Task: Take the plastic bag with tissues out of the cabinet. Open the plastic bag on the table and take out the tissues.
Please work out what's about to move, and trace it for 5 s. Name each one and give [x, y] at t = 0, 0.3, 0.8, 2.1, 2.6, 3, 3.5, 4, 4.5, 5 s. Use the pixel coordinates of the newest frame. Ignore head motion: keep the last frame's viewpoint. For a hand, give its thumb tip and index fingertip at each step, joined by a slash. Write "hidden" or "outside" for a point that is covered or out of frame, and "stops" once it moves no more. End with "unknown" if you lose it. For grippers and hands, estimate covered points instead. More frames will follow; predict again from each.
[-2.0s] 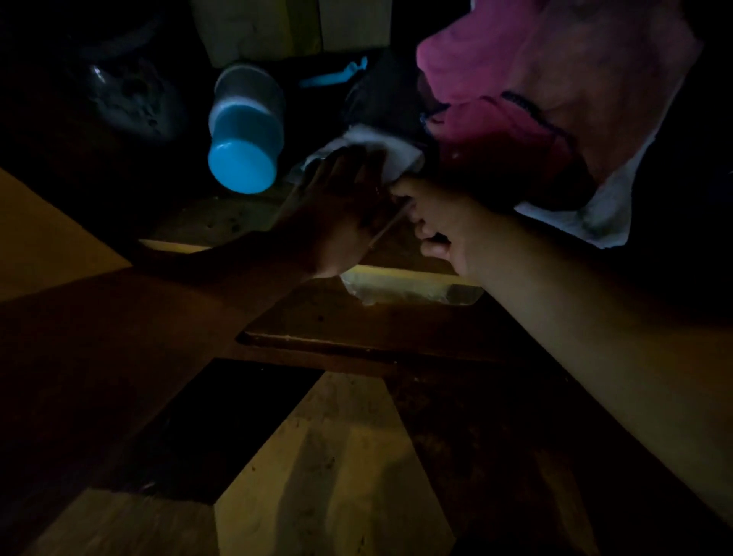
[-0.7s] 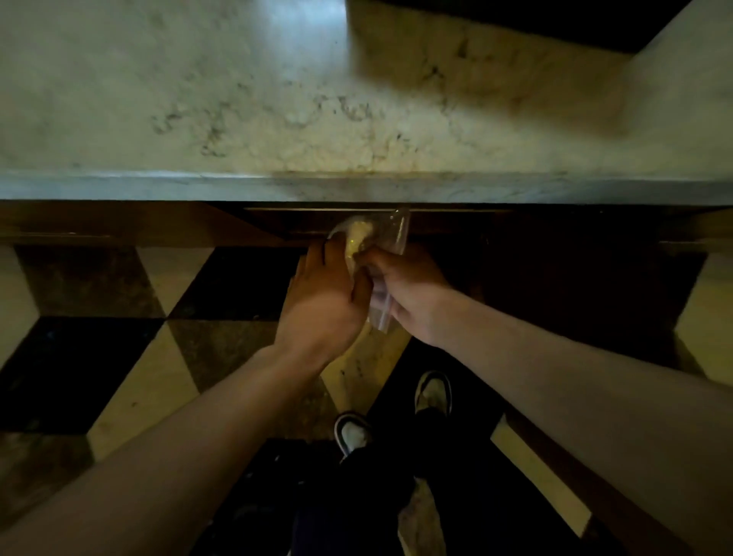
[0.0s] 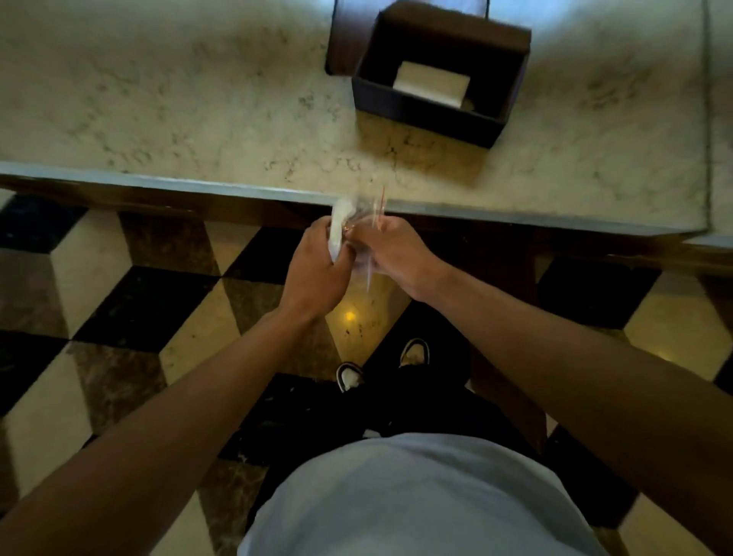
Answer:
clear plastic zip bag: [359, 229] [346, 184] [296, 58] [288, 46] [290, 52] [289, 60] stops
stack of white tissues: [340, 226] [327, 185] [282, 58] [282, 58] [287, 64] [288, 72] [293, 79] stops
left hand: [349, 242]/[341, 224] [338, 186]/[332, 176] [290, 66]/[285, 66] [275, 1]/[285, 41] outside/[281, 28] [282, 7]/[288, 35] [277, 39]/[288, 58] [271, 26]/[280, 47] [285, 50]/[287, 69] [290, 47]/[285, 60]
right hand: [347, 231]/[342, 239] [337, 182]/[331, 192] [282, 67]/[282, 77] [292, 17]/[291, 36] [286, 20]/[294, 40] [283, 31]/[292, 45] [289, 44]/[294, 57] [282, 33]/[292, 52] [289, 34]/[294, 60] [288, 34]/[300, 59]

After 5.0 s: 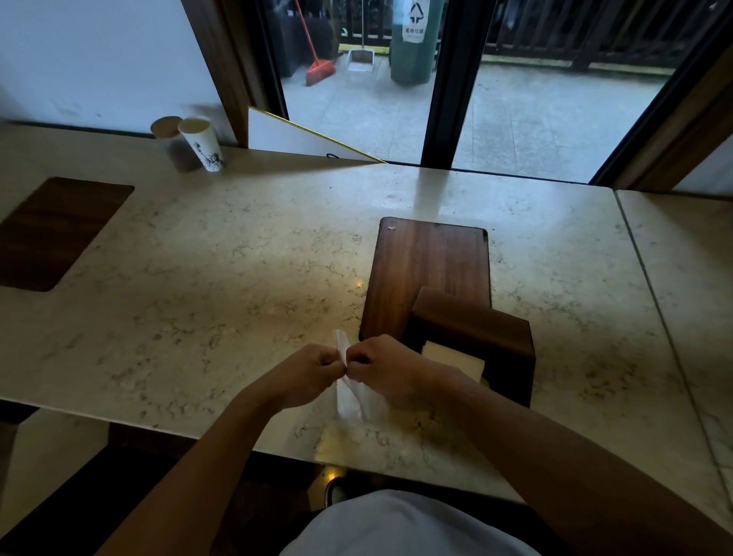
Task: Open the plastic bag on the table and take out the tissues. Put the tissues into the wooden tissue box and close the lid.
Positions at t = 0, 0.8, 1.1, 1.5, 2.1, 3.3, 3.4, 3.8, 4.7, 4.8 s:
clear plastic zip bag: [346, 382] [354, 380] [352, 384] [342, 354] [343, 365] [315, 361] [292, 346] [293, 368] [315, 377] [315, 377]
stack of white tissues: [346, 395] [354, 385] [352, 389] [337, 354] [318, 372] [377, 351] [387, 336] [392, 324] [385, 341] [381, 345]
left hand: [343, 364]/[340, 383] [335, 353]/[324, 372] [343, 355]/[335, 378] [317, 340]/[310, 358] [316, 372]/[327, 357] [292, 361]/[294, 356] [276, 354]/[277, 351] [277, 377]/[290, 372] [328, 350]/[359, 394] [330, 324]/[370, 355]
right hand: [346, 366]/[353, 383] [343, 344]/[347, 340] [349, 362]/[352, 352] [353, 369]/[347, 334] [364, 355]/[362, 348] [398, 347]/[395, 332] [405, 336]/[405, 323] [409, 327]/[411, 316] [403, 341]/[400, 326] [403, 345]/[397, 329]

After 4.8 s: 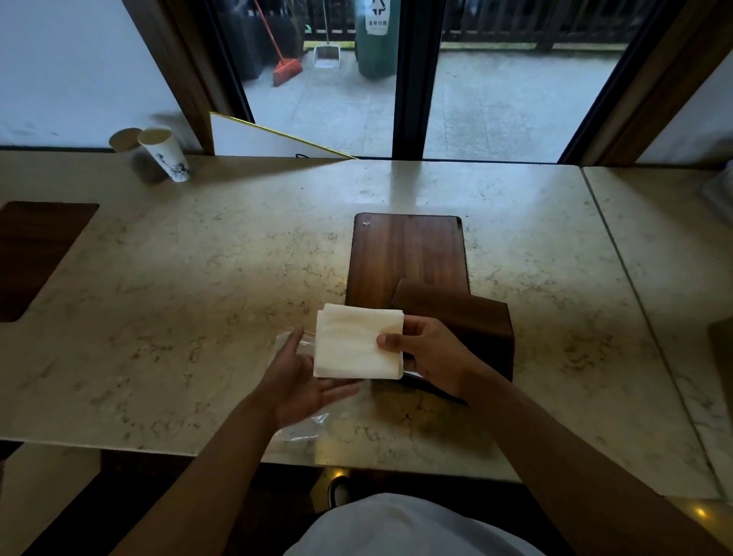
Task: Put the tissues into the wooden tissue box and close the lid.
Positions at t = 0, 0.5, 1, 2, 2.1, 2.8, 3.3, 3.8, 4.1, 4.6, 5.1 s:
stack of white tissues: [359, 343] [389, 344] [423, 336] [442, 347] [442, 346] [414, 366] stops
wooden tissue box with hinged lid: [447, 345] [447, 345] [447, 345] [447, 345] [447, 345] [445, 344] [442, 348] [417, 358] [416, 357] [418, 356] [418, 366]
left hand: [307, 326]/[350, 353] [364, 334]/[366, 332] [397, 324]/[392, 321] [423, 342]/[414, 348] [421, 341]/[412, 349] [398, 290]/[393, 280] [395, 301]/[386, 287] [359, 319]/[355, 308] [357, 313]/[353, 306] [346, 306]/[356, 308] [348, 342]/[347, 344]
right hand: [380, 340]/[374, 324] [405, 341]/[405, 329] [448, 336]/[448, 333] [454, 354]/[459, 364] [457, 353]/[465, 364] [517, 310]/[521, 306] [510, 335]/[504, 342] [477, 331]/[473, 333] [477, 333]/[476, 328] [491, 324]/[482, 330] [482, 344]/[484, 349]

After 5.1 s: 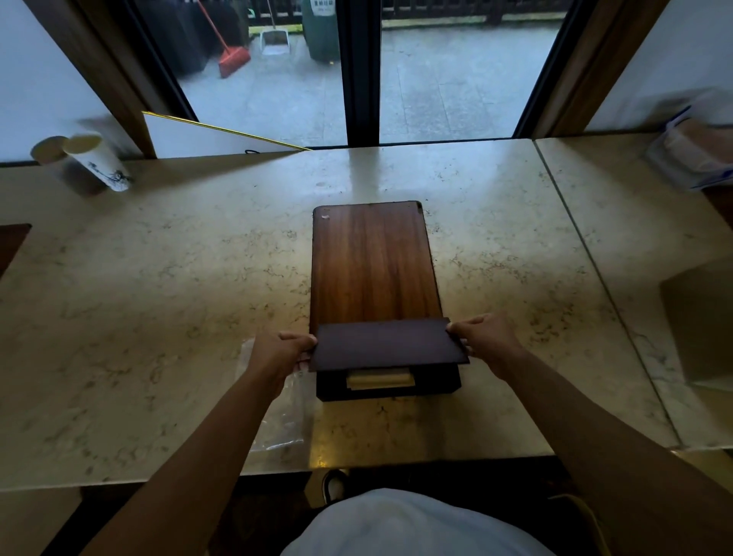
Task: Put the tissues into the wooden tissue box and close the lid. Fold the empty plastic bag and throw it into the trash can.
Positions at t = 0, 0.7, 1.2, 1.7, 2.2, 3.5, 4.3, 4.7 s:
wooden tissue box with hinged lid: [386, 359] [387, 359] [388, 360] [389, 340] [383, 351] [387, 371] stops
left hand: [313, 343]/[312, 345] [316, 353]/[321, 350] [328, 326]/[330, 350] [328, 304]/[325, 325] [319, 355]/[308, 341] [320, 363]/[313, 352] [228, 383]/[223, 372] [236, 397]/[222, 389]
right hand: [448, 328]/[450, 333] [457, 334]/[463, 351] [446, 307]/[438, 338] [447, 293]/[446, 311] [448, 337]/[455, 323] [444, 357]/[453, 327] [296, 361]/[293, 339] [265, 396]/[288, 367]

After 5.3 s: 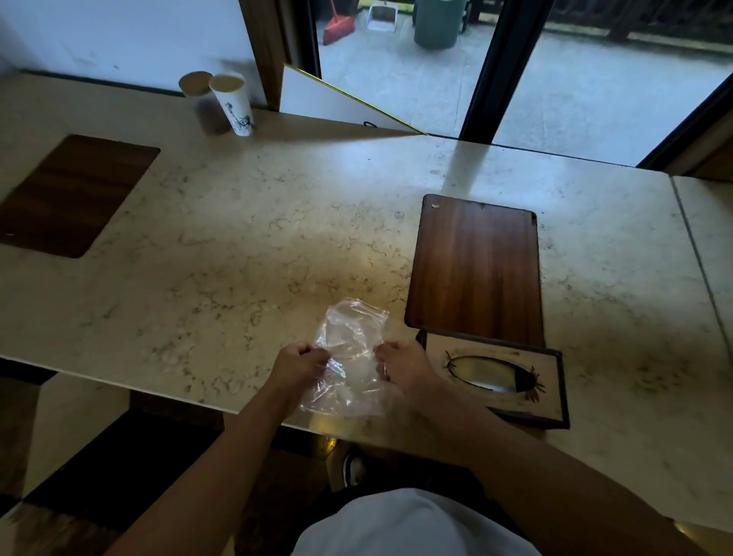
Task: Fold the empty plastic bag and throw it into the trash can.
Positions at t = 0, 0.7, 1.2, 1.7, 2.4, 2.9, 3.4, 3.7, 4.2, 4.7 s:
clear plastic zip bag: [347, 359] [386, 358] [431, 392] [435, 365] [436, 345] [438, 355] [444, 353] [476, 365] [660, 455] outside
left hand: [330, 355]/[326, 359] [353, 329]/[355, 325] [412, 339]/[408, 341] [393, 312]/[392, 329] [397, 340]/[402, 341] [384, 327]/[402, 327] [418, 349]/[421, 350] [449, 347]/[457, 350] [623, 421]/[627, 422] outside
right hand: [378, 348]/[374, 354] [414, 335]/[409, 335] [440, 358]/[434, 357] [464, 344]/[458, 343] [473, 340]/[462, 335] [477, 330]/[460, 336] [469, 344]/[481, 314] [508, 365]/[521, 346] [691, 482]/[698, 468] outside

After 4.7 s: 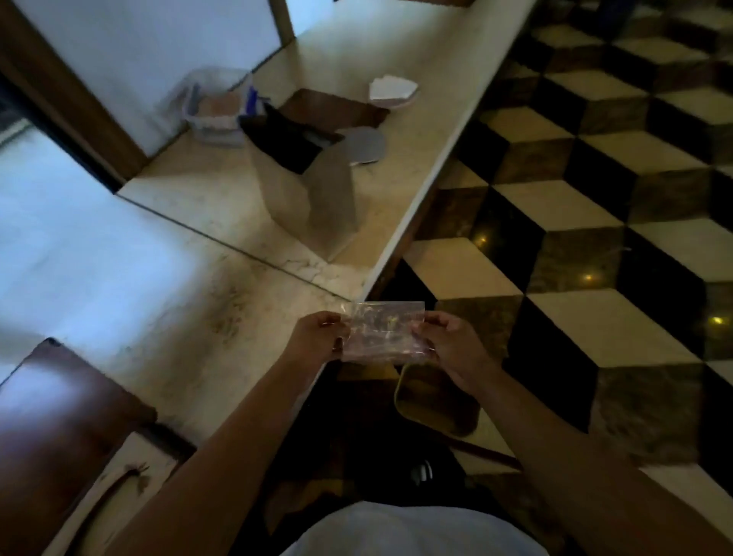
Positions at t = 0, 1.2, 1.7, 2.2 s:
clear plastic zip bag: [384, 331] [441, 391] [439, 395] [436, 399]
left hand: [352, 331]/[355, 327] [430, 380]/[432, 382] unknown
right hand: [416, 326]/[414, 323] [454, 394]/[454, 394] unknown

